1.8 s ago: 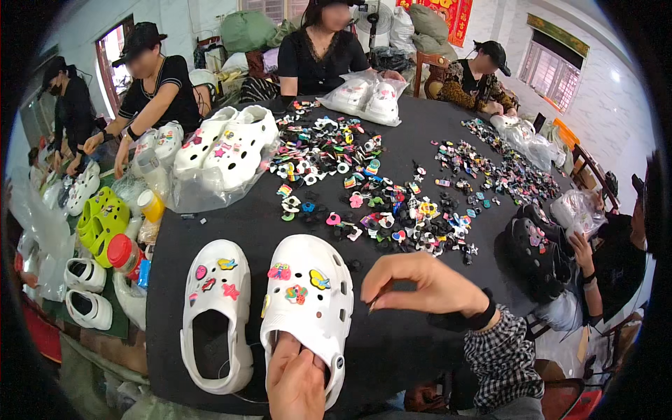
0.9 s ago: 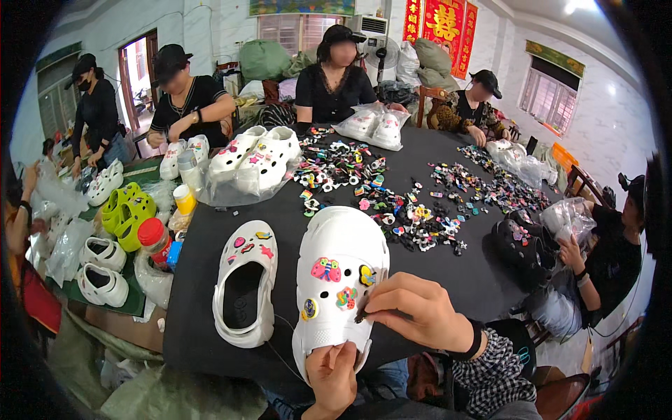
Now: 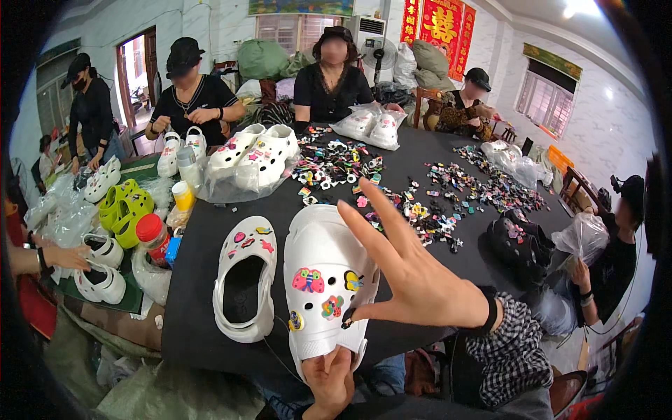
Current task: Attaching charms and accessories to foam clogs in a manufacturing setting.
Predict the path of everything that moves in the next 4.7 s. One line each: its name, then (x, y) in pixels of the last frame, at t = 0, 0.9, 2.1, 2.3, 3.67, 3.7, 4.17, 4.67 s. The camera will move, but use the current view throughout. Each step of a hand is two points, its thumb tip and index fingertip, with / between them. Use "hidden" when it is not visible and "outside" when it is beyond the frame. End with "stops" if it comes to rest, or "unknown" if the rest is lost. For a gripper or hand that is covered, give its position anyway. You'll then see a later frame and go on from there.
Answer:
white clog with butterfly and flower charms: (330, 291) (336, 283) (322, 280) (323, 272) (116, 252) (117, 254) (113, 261) (113, 261)
white clog with pink star charm: (245, 278) (245, 278) (245, 278) (245, 278) (88, 272) (92, 269) (87, 277) (87, 277)
small black charm: (348, 318) (351, 305) hidden hidden hidden hidden hidden hidden
left hand: (348, 351)/(334, 328) (363, 352)/(340, 323) (222, 347)/(235, 335) (268, 345)/(215, 315) (138, 373)/(123, 357) (131, 370)/(117, 353) (135, 364)/(132, 364) (118, 382)/(118, 380)
right hand: (363, 302)/(348, 205) (360, 299)/(357, 202) (315, 364)/(289, 304) (282, 344)/(256, 299) (86, 264)/(79, 252) (92, 263)/(84, 251) (216, 317)/(194, 309) (317, 297)/(306, 290)

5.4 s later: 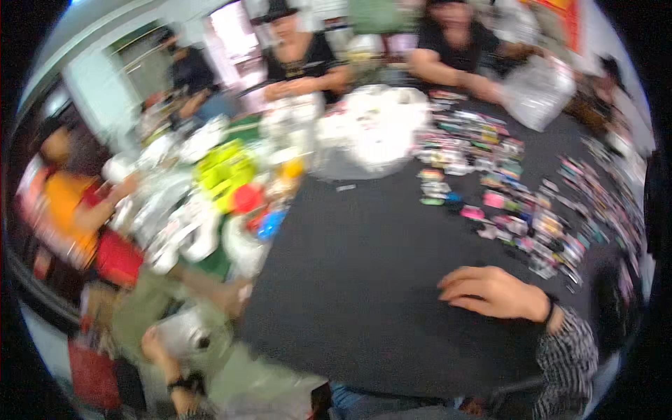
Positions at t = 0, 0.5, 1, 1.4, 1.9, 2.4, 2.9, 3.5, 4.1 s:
blue clog with rainbow charm: hidden hidden (234, 361) (237, 369) (172, 374) (126, 333) (362, 280) (298, 312) (320, 322)
blue clog with pink flower charm: hidden hidden (198, 342) (209, 356) (152, 354) (107, 289) (356, 190) (357, 307) (388, 323)
clear plastic bag: hidden hidden (213, 351) (220, 360) (161, 366) (121, 320) (374, 243) (338, 319) (364, 326)
bagged pair of white clogs: hidden hidden (188, 334) (226, 337) (184, 335) (166, 216) (463, 258) (415, 207) (406, 197)
left hand: (154, 331)/(155, 328) (151, 269)/(148, 257) (245, 379)/(219, 357) (249, 386)/(235, 376) (171, 399)/(166, 395) (105, 353)/(94, 342) (315, 283)/(316, 270) (220, 342)/(230, 347) (269, 404)/(286, 374)
right hand: (456, 306)/(450, 298) (449, 329)/(444, 319) (213, 324)/(208, 319) (225, 327)/(228, 324) (164, 310)/(172, 314) (147, 97)/(147, 116) (528, 256)/(522, 239) (427, 292)/(419, 253) (631, 281)/(632, 269)

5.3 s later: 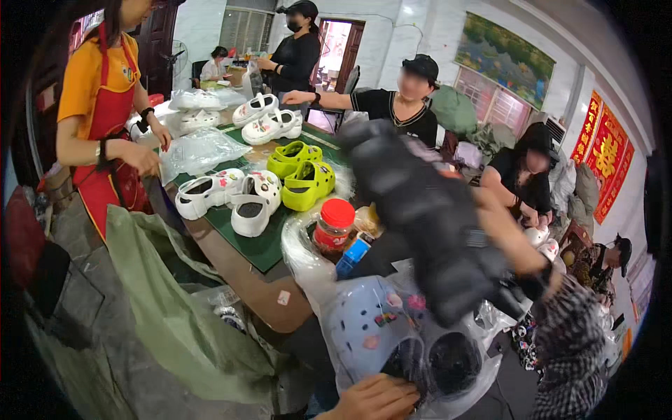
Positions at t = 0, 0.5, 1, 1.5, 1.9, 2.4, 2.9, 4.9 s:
blue clog with rainbow charm: (368, 338) (375, 337) (392, 337) (402, 344) (408, 344) (427, 356) stops
blue clog with pink flower charm: (441, 346) (442, 333) (448, 331) (455, 336) (456, 324) stops
clear plastic bag: (407, 346) (408, 339) (429, 343) (436, 350) (442, 342) (439, 347) (443, 355) (434, 360)
pair of black clogs: (430, 220) (295, 150) (355, 168) (355, 168) hidden hidden hidden hidden
left hand: (414, 405)/(418, 393) (413, 406)/(419, 396) (412, 399)/(410, 388) outside (392, 413)/(418, 393) outside outside outside
right hand: (450, 209)/(439, 199) (339, 146)/(336, 129) (522, 383)/(523, 368) (480, 403)/(486, 382) (499, 369)/(504, 360) (511, 372)/(514, 356) outside outside/(426, 409)

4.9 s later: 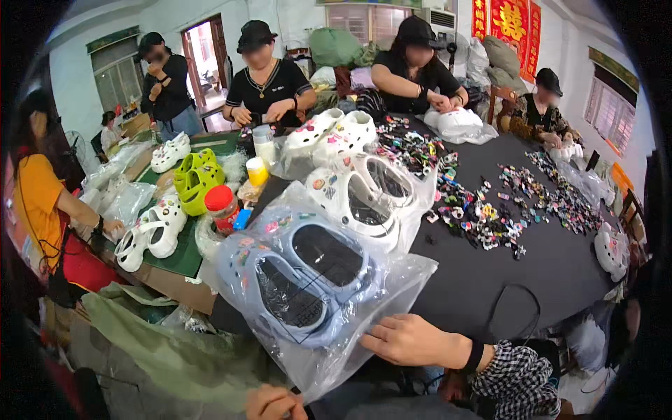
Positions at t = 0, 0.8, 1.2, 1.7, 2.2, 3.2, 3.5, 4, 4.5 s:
blue clog with rainbow charm: (273, 291) (303, 327) (346, 354) (347, 354) (463, 348) (423, 310) (417, 306) (426, 267) (424, 280)
blue clog with pink flower charm: (320, 250) (342, 274) (371, 286) (371, 291) (482, 282) (464, 267) (458, 263) (475, 265) (473, 271)
clear plastic bag: (315, 289) (312, 303) (327, 320) (328, 305) (295, 307) (148, 150) (236, 161) stops
left hand: (301, 396)/(295, 395) (211, 308)/(214, 301) (276, 255)/(278, 260) (252, 252)/(252, 258) (210, 245)/(213, 242) (142, 179)/(110, 189) (190, 221)/(180, 209) (327, 257)/(340, 233) (399, 219)/(397, 202)
right hand: (384, 349)/(367, 338) (392, 330)/(370, 327) (437, 345)/(425, 341) (438, 370)/(426, 351) (562, 318)/(554, 319) (507, 322)/(512, 317) (496, 312)/(507, 320) (434, 357)/(465, 339) (449, 348)/(469, 341)

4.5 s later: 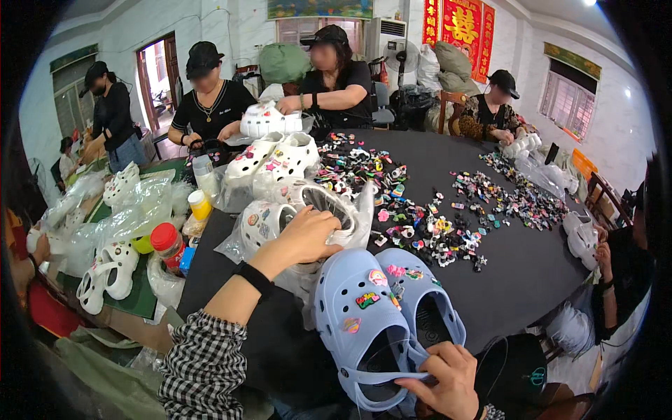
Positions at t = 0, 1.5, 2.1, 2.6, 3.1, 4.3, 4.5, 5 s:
blue clog with rainbow charm: (362, 325) (311, 341) (319, 341) (321, 349) (323, 346) (320, 338) (321, 340) (321, 334)
blue clog with pink flower charm: (420, 304) (383, 308) (387, 328) (393, 336) stops
bagged pair of white clogs: (299, 229) (249, 258) stops
left hand: (340, 249)/(337, 231) (285, 377)/(292, 346) (296, 409)/(299, 368) (302, 394)/(303, 364) (325, 403)/(330, 391) (280, 374)/(312, 361) (280, 359)/(309, 360) (298, 361)/(309, 365)
right hand: (406, 379)/(427, 370) (370, 396)/(369, 377) (373, 414)/(370, 403) outside/(369, 410) (370, 419)/(367, 400) outside outside (461, 209)/(456, 207)

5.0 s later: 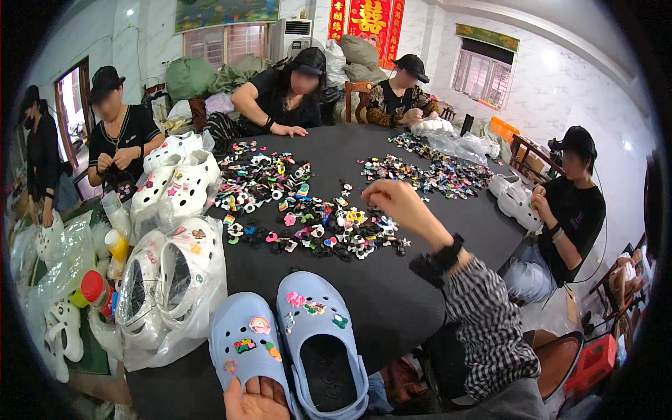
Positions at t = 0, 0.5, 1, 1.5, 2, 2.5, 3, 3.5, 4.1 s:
left hand: (236, 386)/(248, 388) (244, 391)/(254, 383) (244, 393)/(253, 381) (245, 385)/(254, 383) (252, 388)/(260, 391) (252, 379)/(253, 388) (251, 387)/(256, 379) stops
right hand: (373, 197)/(367, 196) (374, 206)/(371, 204) (364, 203)/(357, 202) (367, 200)/(367, 204) (382, 210)/(379, 210) (369, 215)/(358, 218) (359, 212)/(359, 209) stops

